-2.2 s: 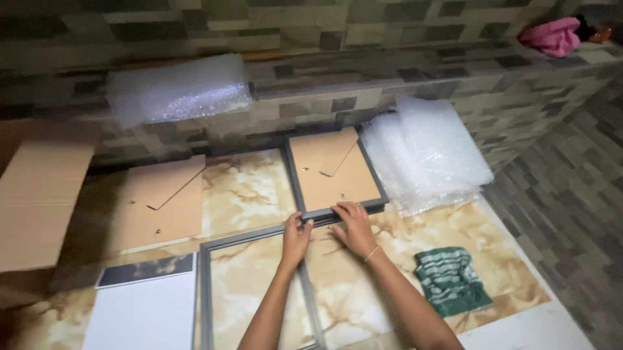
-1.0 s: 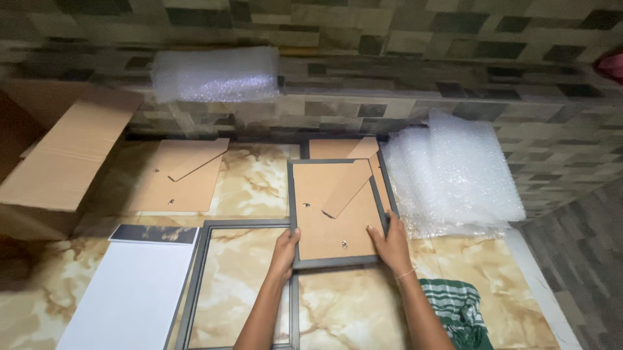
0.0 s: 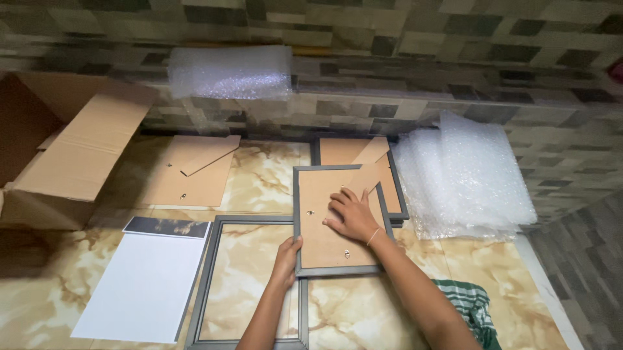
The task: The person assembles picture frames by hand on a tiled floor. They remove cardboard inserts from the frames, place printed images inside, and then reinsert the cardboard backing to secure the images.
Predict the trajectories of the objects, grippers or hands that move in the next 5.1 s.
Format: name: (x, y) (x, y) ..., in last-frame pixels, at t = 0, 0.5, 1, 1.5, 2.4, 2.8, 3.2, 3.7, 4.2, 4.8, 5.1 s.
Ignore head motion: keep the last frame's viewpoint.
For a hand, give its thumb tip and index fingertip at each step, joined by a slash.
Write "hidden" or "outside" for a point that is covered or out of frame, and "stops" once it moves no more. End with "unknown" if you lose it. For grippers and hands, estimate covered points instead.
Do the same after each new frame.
brown cardboard frame backing with stand: (340, 217) (349, 209) (355, 199) (352, 194) (307, 235) (244, 232) (187, 190) (195, 171) (196, 173) (191, 171) (191, 171)
dark grey picture frame: (342, 220) (351, 214) (355, 209) stops
left hand: (301, 237)/(307, 237) (306, 227)/(307, 227) (326, 216)/(321, 205) (318, 219)/(314, 205) (266, 260)/(260, 246) (191, 262)/(191, 246) (145, 221)/(144, 204) (180, 196)/(171, 188) (174, 200)/(167, 190) (256, 234)/(257, 219) (312, 241)/(311, 237)
right hand: (325, 222)/(331, 210) (335, 207)/(346, 201) (339, 195)/(351, 192) (371, 187)/(390, 168) (342, 217)/(343, 206) (288, 205)/(294, 187) (223, 209)/(242, 191) (216, 182)/(229, 169) (216, 187)/(229, 174) (305, 208)/(315, 193) (326, 226)/(337, 207)

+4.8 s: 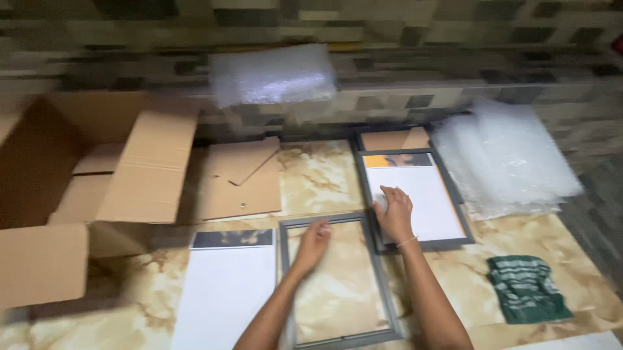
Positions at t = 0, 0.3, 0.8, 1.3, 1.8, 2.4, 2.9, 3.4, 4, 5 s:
printed sheet with orange folded edge: (413, 196) (413, 196) (416, 194) (414, 195) (412, 195) (411, 191) (417, 186) (401, 187) (408, 189) (335, 239)
left hand: (325, 233)/(322, 219) (381, 234)/(374, 230) (382, 233)/(383, 233) (387, 236)/(375, 228) (383, 233)/(369, 227) (373, 225)/(361, 215) (390, 196)/(372, 193) (381, 188)/(377, 181) (378, 206)/(369, 200) (307, 288)/(300, 278)
right hand: (374, 203)/(380, 188) (399, 218)/(406, 199) (408, 227)/(410, 208) (404, 218)/(405, 200) (395, 182)/(393, 174) (389, 172)/(395, 162) (406, 162)/(411, 151) (427, 169)/(433, 161) (449, 192)/(449, 185) (377, 244)/(374, 232)

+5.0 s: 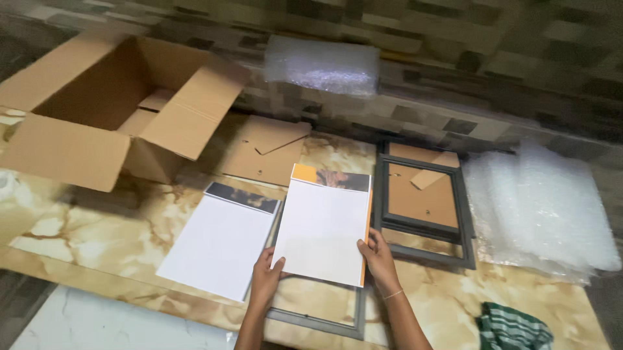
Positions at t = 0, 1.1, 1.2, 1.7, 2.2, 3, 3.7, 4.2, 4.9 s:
printed sheet with orange folded edge: (324, 225) (216, 229) (218, 229) (221, 233) stops
left hand: (283, 259)/(281, 249) (174, 239)/(178, 234) (178, 240)/(179, 231) (189, 241)/(183, 227) (194, 248)/(189, 231) (290, 262)/(294, 250) (378, 232)/(383, 235) stops
right hand: (361, 240)/(362, 230) (239, 247)/(256, 229) (241, 248)/(261, 229) (230, 255)/(254, 232) (233, 252)/(251, 227) (355, 247)/(360, 238) (403, 244)/(409, 227) (385, 251)/(395, 224) (391, 251)/(400, 223)

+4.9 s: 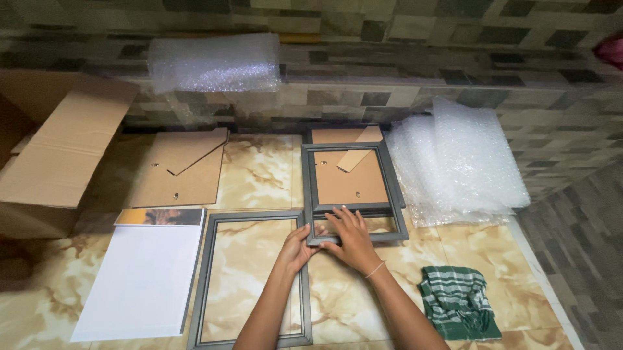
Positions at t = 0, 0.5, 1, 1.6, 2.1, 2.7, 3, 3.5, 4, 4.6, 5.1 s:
clear glass pane: (352, 192) (353, 193) (354, 191) (355, 187) (353, 195) (314, 203) (264, 199) (241, 181) (250, 170) stops
left hand: (310, 224)/(318, 224) (317, 229)/(319, 224) (310, 217)/(302, 210) (323, 210)/(322, 197) (308, 220)/(310, 202) (270, 232)/(275, 216) (229, 237)/(234, 219) (205, 213)/(207, 198) (223, 192)/(226, 180) (235, 197)/(234, 188) (228, 197)/(229, 189)
right hand: (322, 245)/(326, 214) (324, 240)/(329, 212) (327, 231)/(328, 212) (337, 225)/(343, 203) (386, 206)/(398, 196) (357, 220)/(357, 210) (316, 214)/(317, 205) (280, 217)/(283, 207) (286, 198)/(293, 192) (294, 198)/(300, 195) (279, 202)/(279, 201)

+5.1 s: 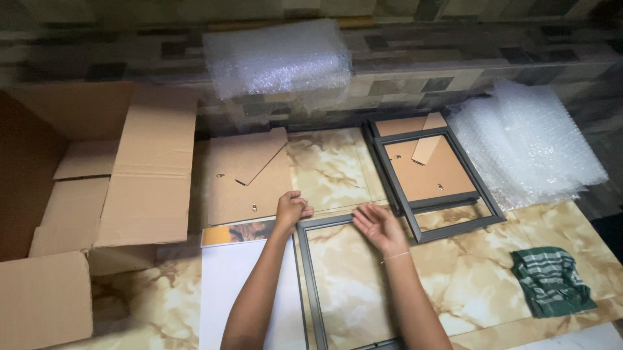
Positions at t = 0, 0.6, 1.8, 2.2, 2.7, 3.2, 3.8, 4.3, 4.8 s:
left hand: (305, 204)/(299, 194) (303, 199)/(295, 193) (311, 207)/(301, 203) (319, 215)/(308, 212) (319, 217)/(308, 213) (317, 216)/(309, 215) (366, 284)/(364, 271) (419, 263)/(415, 254) (427, 232)/(420, 226)
right hand: (372, 206)/(368, 204) (356, 209)/(352, 208) (356, 191)/(372, 178) (350, 199)/(368, 182) (347, 203)/(364, 191) (351, 205)/(363, 192) (397, 261)/(393, 246) (437, 251)/(442, 230) (447, 242)/(443, 231)

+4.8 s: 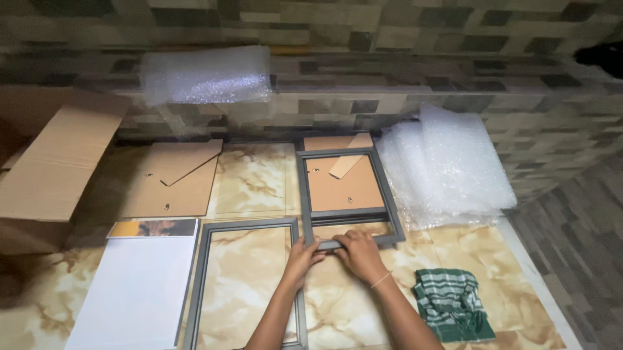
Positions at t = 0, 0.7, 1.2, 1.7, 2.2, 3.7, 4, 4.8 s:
dark grey picture frame: (348, 197) (343, 210) (298, 243) (259, 257) (258, 268) (247, 275) (245, 270) (245, 270)
left hand: (318, 239)/(317, 234) (298, 253)/(299, 248) (250, 285)/(245, 275) (204, 302)/(194, 295) (194, 311)/(185, 300) outside/(189, 327) (217, 314)/(212, 290) (319, 233)/(313, 218)
right hand: (337, 251)/(335, 239) (382, 231)/(395, 216) (336, 244)/(340, 241) (297, 264)/(304, 242) (293, 278)/(306, 257) (286, 279)/(288, 252) (254, 276)/(262, 250) (336, 193)/(343, 178)

